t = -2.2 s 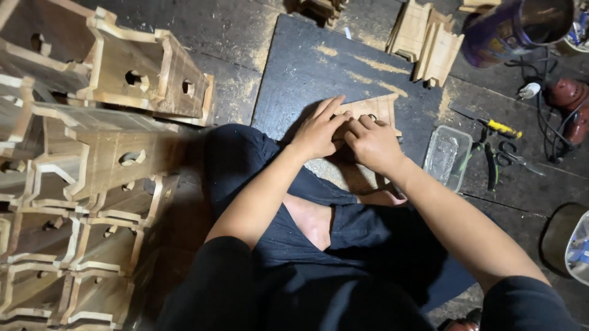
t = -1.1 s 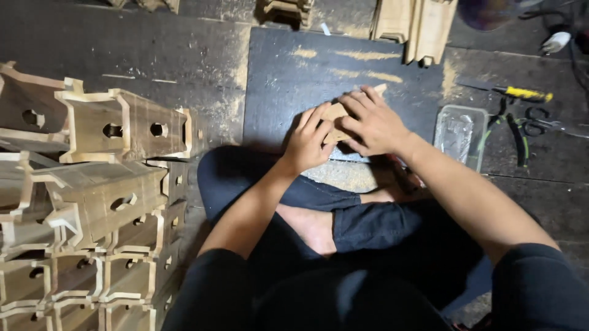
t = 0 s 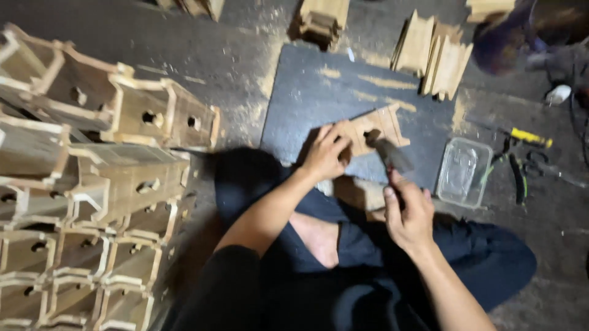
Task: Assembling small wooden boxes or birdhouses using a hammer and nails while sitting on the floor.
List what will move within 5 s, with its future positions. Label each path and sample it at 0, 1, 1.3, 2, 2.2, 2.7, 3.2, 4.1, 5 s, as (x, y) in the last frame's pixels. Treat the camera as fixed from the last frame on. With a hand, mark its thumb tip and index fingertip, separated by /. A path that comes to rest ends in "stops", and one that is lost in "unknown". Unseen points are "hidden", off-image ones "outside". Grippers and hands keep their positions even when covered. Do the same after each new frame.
tapered wooden box with keyhole cutouts: (368, 131) (371, 135) (370, 135) (371, 132) (369, 129) (383, 172) (384, 205) (361, 139) (361, 134)
claw hammer with red and black handle: (393, 170) (375, 172) (373, 174) (404, 185) (394, 182) (395, 202) stops
left hand: (346, 158)/(351, 143) (348, 158)/(349, 151) (350, 158)/(352, 150) (356, 159)/(348, 126) (353, 153)/(348, 121) (362, 184)/(340, 154) (353, 196)/(344, 169) (350, 162)/(343, 124) (345, 160)/(335, 125)
right hand: (387, 191)/(390, 176) (374, 191)/(376, 180) (370, 190)/(373, 183) (406, 203)/(412, 187) (401, 212)/(401, 186) (441, 199)/(453, 192) (437, 193)/(434, 191) (457, 174)/(461, 169) (373, 143)/(373, 144)

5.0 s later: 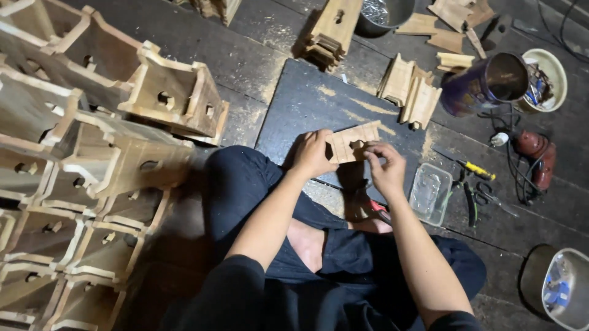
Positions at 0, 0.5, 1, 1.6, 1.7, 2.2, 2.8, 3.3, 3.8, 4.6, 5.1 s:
tapered wooden box with keyhole cutouts: (352, 144) (352, 145) (355, 143) (358, 138) (358, 139) (356, 139) (359, 138) (361, 137) (359, 135) (353, 129) (425, 198)
claw hammer with red and black handle: (375, 206) (375, 206) (375, 206) (375, 190) (392, 185) (387, 174) (390, 165) (381, 169) (391, 169) (384, 171) (384, 182)
left hand: (335, 167)/(329, 134) (335, 169)/(328, 135) (338, 166)/(332, 134) (351, 159)/(359, 151) (354, 158)/(358, 154) (349, 160)/(353, 155) (348, 159)/(348, 154) (350, 157)/(350, 149) (350, 152)/(348, 146) (355, 152)/(352, 112) (410, 247)/(420, 141)
right hand: (365, 151)/(366, 152) (360, 159)/(362, 160) (358, 156)/(358, 159) (385, 206)/(384, 195) (386, 201)/(396, 182) (381, 191)/(389, 173) (383, 185)/(389, 168) (374, 184)/(377, 174) (384, 187)/(388, 176) (378, 189)/(385, 180) (491, 209)/(458, 150)

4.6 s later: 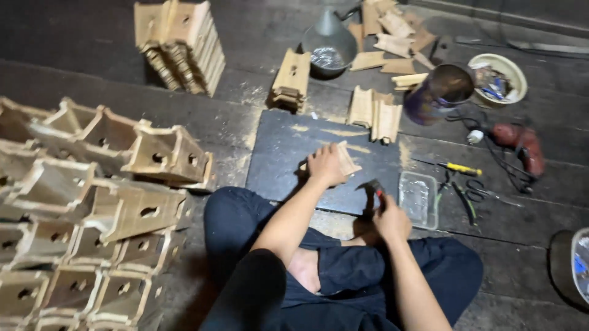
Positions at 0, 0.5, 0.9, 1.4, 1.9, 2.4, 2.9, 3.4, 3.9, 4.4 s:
tapered wooden box with keyhole cutouts: (338, 161) (369, 196) (350, 202) (322, 199) outside (115, 249) (121, 250) (111, 256) (122, 260) (138, 231)
claw hammer with red and black handle: (378, 193) (377, 199) (375, 205) (373, 213) stops
left hand: (344, 180)/(334, 146) (374, 245)/(363, 154) (365, 253)/(331, 175) (295, 223)/(290, 195) outside (59, 294)/(47, 284) (67, 292)/(54, 285) (63, 285)/(45, 281) (97, 246)/(85, 253) (113, 222)/(95, 242)
right hand: (377, 210)/(381, 201) (439, 197)/(405, 155) (384, 246)/(404, 186) (316, 247)/(344, 221) (344, 220)/(359, 198) (331, 228)/(337, 205) (325, 232)/(329, 210) (325, 239)/(327, 219) (335, 245)/(341, 226) (354, 323)/(363, 302)

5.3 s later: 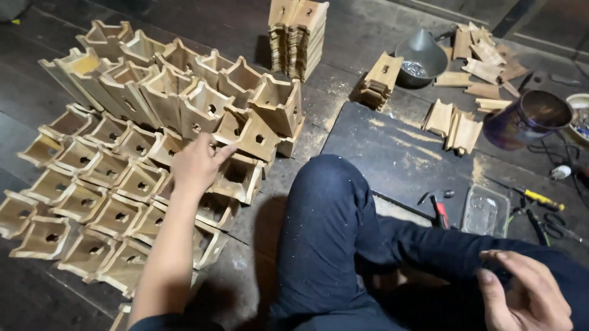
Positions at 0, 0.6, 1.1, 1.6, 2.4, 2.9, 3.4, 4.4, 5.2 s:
tapered wooden box with keyhole cutouts: (232, 175) (231, 172) (221, 177) (227, 193) (254, 178) stops
claw hammer with red and black handle: (439, 208) (439, 208) (439, 208) (439, 208) (439, 208) (457, 209) (470, 191) stops
brown wooden panel with keyhole: (385, 70) (385, 70) (385, 70) (385, 70) (385, 70) (385, 70) (385, 70) (417, 70) (389, 121)
pale wooden panel with keyhole: hidden hidden hidden hidden hidden hidden hidden (420, 74) (385, 139)
plain pale notched wooden panel: (466, 132) (466, 132) (466, 132) (466, 132) (466, 132) (466, 132) (466, 132) (487, 138) (425, 146)
plain notched wooden panel: hidden hidden hidden hidden hidden hidden hidden (483, 146) (420, 171)
left hand: (237, 146)/(209, 146) (212, 175)/(211, 167) (208, 176)/(204, 165) (217, 194)/(204, 183) unknown
right hand: (482, 270)/(505, 257) (483, 248)/(496, 233) (476, 234)/(485, 221) (459, 215)/(465, 202) (461, 206)/(467, 197) (457, 227)/(464, 217) (482, 156)/(494, 155) (477, 156)/(495, 147) (421, 185)/(432, 170)

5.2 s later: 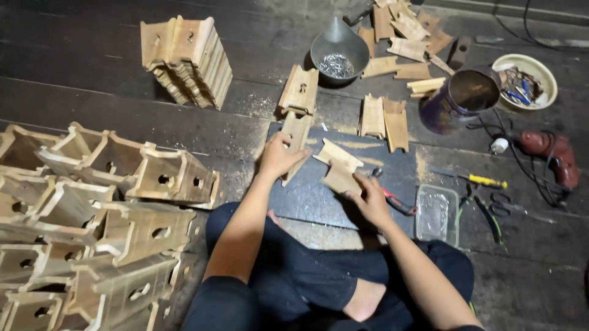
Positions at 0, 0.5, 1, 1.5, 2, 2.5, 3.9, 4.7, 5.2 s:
brown wooden panel with keyhole: (294, 138) (295, 155) stops
pale wooden panel with keyhole: (296, 158) (352, 179) (342, 188) (348, 177) (350, 178) (347, 178) stops
plain notched wooden panel: (342, 179) (353, 200) (347, 201) (351, 195) (350, 197) (349, 194) (350, 193) (347, 195) hidden
left hand: (305, 153)/(290, 143) (342, 202)/(345, 183) (337, 212)/(338, 187) (340, 198)/(344, 179) (339, 196)/(343, 178) (337, 193)/(347, 178) (339, 194)/(341, 188) stops
right hand: (346, 194)/(353, 175) (357, 207)/(361, 201) (357, 202)/(364, 194) (361, 197)/(368, 190) (359, 200)/(366, 195) (360, 199)/(362, 190) (364, 198)/(366, 196) (361, 200)/(364, 198) (433, 203)/(436, 204)

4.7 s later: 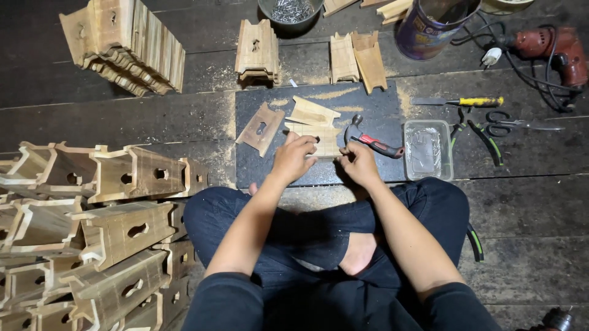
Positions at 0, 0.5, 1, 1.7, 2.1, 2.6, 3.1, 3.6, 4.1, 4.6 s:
small metal nail: hidden hidden hidden (425, 130) (420, 131) (428, 130) (411, 129) (335, 152) stops
right hand: (342, 159)/(344, 156) (421, 143)/(425, 142) (425, 137)/(427, 131) (429, 127)/(431, 128) (425, 129)/(430, 135) (436, 122)/(446, 120) (417, 128)/(424, 124) (335, 153)/(337, 151) (337, 155)/(337, 156) (341, 152)/(341, 152)

